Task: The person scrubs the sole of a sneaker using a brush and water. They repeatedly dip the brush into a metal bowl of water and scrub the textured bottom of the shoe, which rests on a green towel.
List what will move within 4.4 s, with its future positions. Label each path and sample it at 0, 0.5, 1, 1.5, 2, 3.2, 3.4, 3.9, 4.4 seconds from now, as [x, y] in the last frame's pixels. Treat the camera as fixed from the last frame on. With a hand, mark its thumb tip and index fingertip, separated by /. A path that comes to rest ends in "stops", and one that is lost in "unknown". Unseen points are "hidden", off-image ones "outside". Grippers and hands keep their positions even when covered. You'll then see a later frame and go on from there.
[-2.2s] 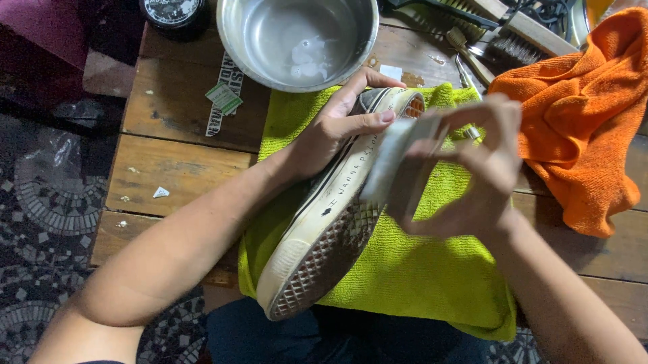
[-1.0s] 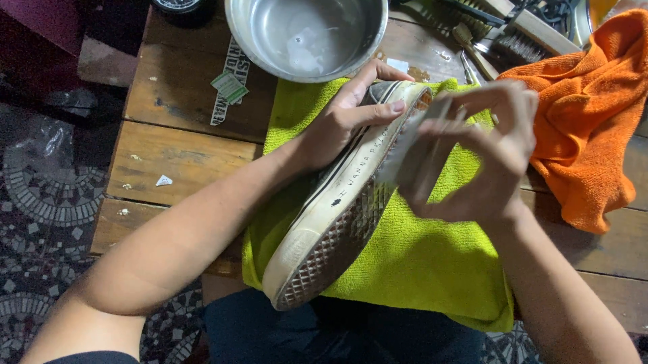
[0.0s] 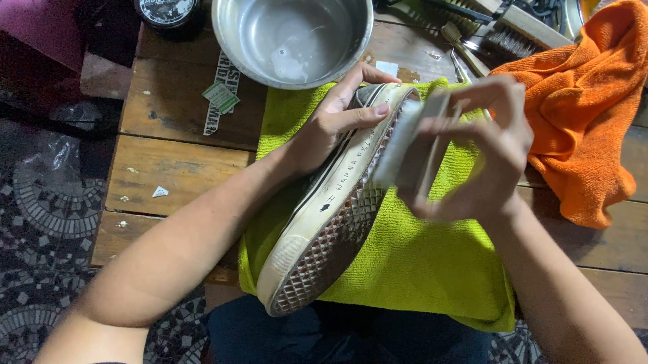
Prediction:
wooden scrub brush with white bristles: [416, 147] [396, 185] [397, 180] [416, 131] [432, 114] [412, 148] [429, 122] [433, 120] [424, 138]
right hand: [401, 192]/[420, 132] [385, 214]/[402, 158] [383, 216]/[398, 161] [400, 173]/[423, 115] [415, 151]/[447, 102] [400, 189]/[420, 135] [412, 160]/[443, 114] [417, 152]/[447, 108] [409, 174]/[436, 125]

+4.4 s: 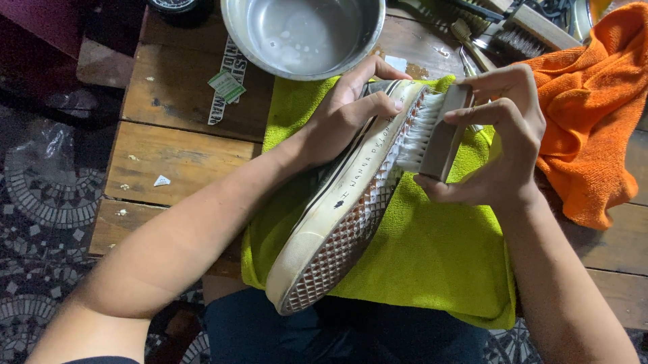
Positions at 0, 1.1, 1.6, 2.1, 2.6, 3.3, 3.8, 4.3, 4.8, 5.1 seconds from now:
wooden scrub brush with white bristles: [435, 132] [431, 154] [426, 135] [425, 146] [420, 151] [420, 158] [438, 124] [414, 167] [440, 118] [426, 144]
left hand: [395, 105]/[404, 88] [398, 87]/[402, 87] stops
right hand: [418, 169]/[449, 120] [412, 190]/[447, 141] [404, 173]/[435, 122] [407, 176]/[438, 130] [404, 187]/[427, 137] [403, 187]/[428, 136] [417, 164]/[446, 114] [400, 200]/[423, 143] [419, 149]/[453, 102] [400, 178]/[430, 129]

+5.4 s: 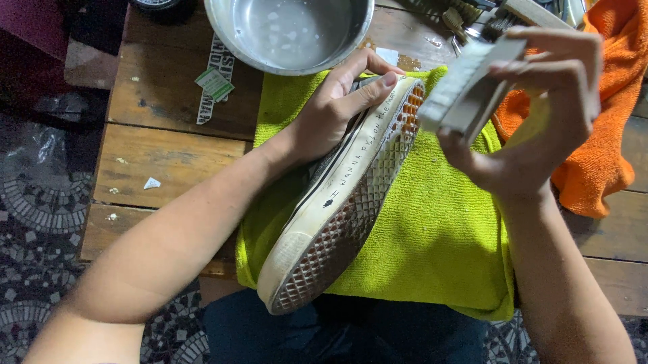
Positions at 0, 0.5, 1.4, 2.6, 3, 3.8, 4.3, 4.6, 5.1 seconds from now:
sneaker with brown waffle sole: [340, 192] [339, 193] [338, 192] [338, 193] [340, 193] [341, 193] [341, 190] [341, 190] [357, 180]
wooden scrub brush with white bristles: [471, 88] [443, 102] [429, 121] [407, 166] [413, 153] [419, 144] [424, 131] [398, 185] [537, 77]
left hand: [392, 80]/[392, 87] [392, 80]/[391, 87] [392, 78]/[391, 88] [389, 79]/[388, 85] [390, 81]/[391, 86] [396, 85]/[394, 84] [396, 84]/[396, 82] [395, 83]/[395, 81] [399, 80]/[408, 58]
right hand: [441, 123]/[491, 73] [401, 136]/[448, 92] [397, 156]/[439, 107] [397, 200]/[415, 145] [396, 197]/[417, 143] [398, 185]/[420, 140] [408, 174]/[432, 122] [389, 214]/[407, 175] [602, 79]/[538, 53]

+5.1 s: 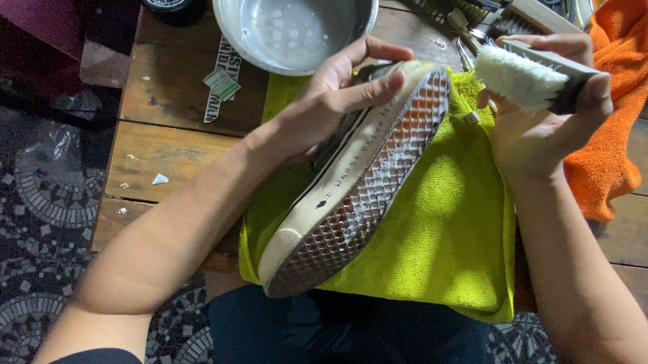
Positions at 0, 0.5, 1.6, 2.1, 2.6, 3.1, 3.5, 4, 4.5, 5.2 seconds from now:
sneaker with brown waffle sole: [356, 179] [379, 170] [365, 172] stops
wooden scrub brush with white bristles: [537, 77] [522, 73] [397, 183] [393, 190] [363, 5] [309, 9] outside outside outside [474, 164]
left hand: [397, 81]/[407, 59] [398, 67]/[408, 45] [392, 68]/[396, 60] [389, 66]/[394, 61] [374, 68]/[376, 44] [370, 52]/[390, 48] [370, 54]/[391, 52] [375, 54]/[370, 96] [369, 54]/[381, 47] [378, 62]/[372, 44]
right hand: [600, 78]/[538, 52] [565, 87]/[535, 46] [388, 210]/[413, 154] [385, 223]/[403, 166] [357, 61]/outside [314, 50]/outside [323, 42]/outside [359, 38]/outside [366, 37]/outside [454, 203]/[512, 124]

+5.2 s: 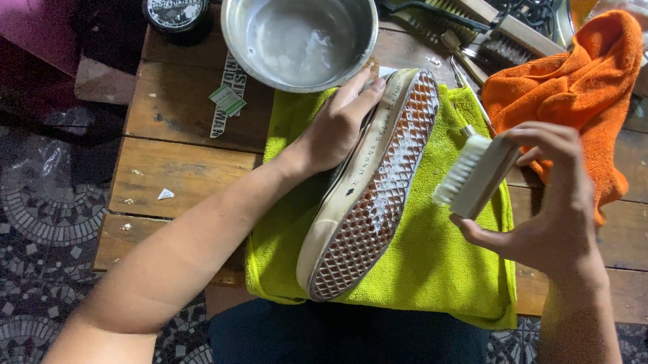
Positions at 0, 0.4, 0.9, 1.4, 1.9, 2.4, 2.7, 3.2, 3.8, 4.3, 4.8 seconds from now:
wooden scrub brush with white bristles: [476, 176] [370, 270] [362, 248] [398, 202] [396, 198] [372, 232] [372, 234] [407, 190] [401, 201] [361, 241] [407, 192]
left hand: [383, 81]/[374, 63] [389, 81]/[365, 61] [388, 83]/[369, 59] [391, 93]/[369, 64] [388, 98]/[385, 70] [388, 97]/[394, 82] [388, 100]/[401, 86] [395, 98]/[401, 88] [391, 99]/[400, 99] stops
right hand: [458, 214]/[511, 139] [359, 313]/[370, 262] [339, 279]/[366, 223] [360, 239]/[391, 183] [373, 236]/[407, 180] [353, 254]/[393, 203] [353, 252]/[387, 205] [371, 222]/[404, 169] [361, 230]/[400, 178] [337, 258]/[370, 205] [384, 215]/[409, 174]

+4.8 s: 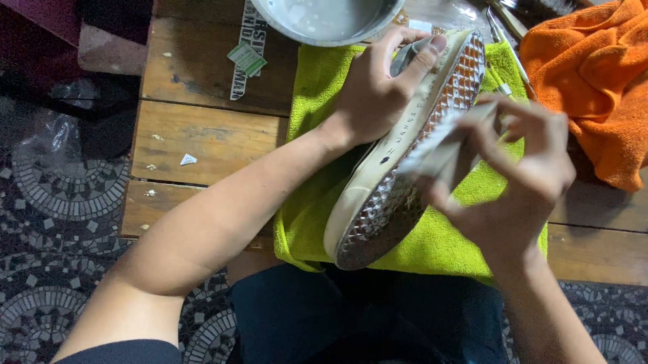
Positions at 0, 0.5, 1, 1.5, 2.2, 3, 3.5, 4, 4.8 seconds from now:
wooden scrub brush with white bristles: [448, 150] [433, 167] [415, 204] [446, 167] [448, 170] [490, 73] [480, 105] [455, 141] [452, 145]
left hand: [439, 44]/[436, 47] [438, 37]/[436, 46] [438, 36]/[436, 42] [442, 34]/[434, 39] [444, 37]/[435, 43] [443, 40]/[433, 44] [443, 36]/[433, 44] [442, 40]/[432, 47] [441, 34]/[424, 29]
right hand: [421, 174]/[451, 130] [405, 194]/[436, 144] [418, 189]/[432, 141] [441, 208]/[431, 167] [432, 175]/[450, 137] [466, 116]/[481, 64] [452, 131]/[472, 74] [429, 144]/[445, 109] [433, 170]/[449, 125]

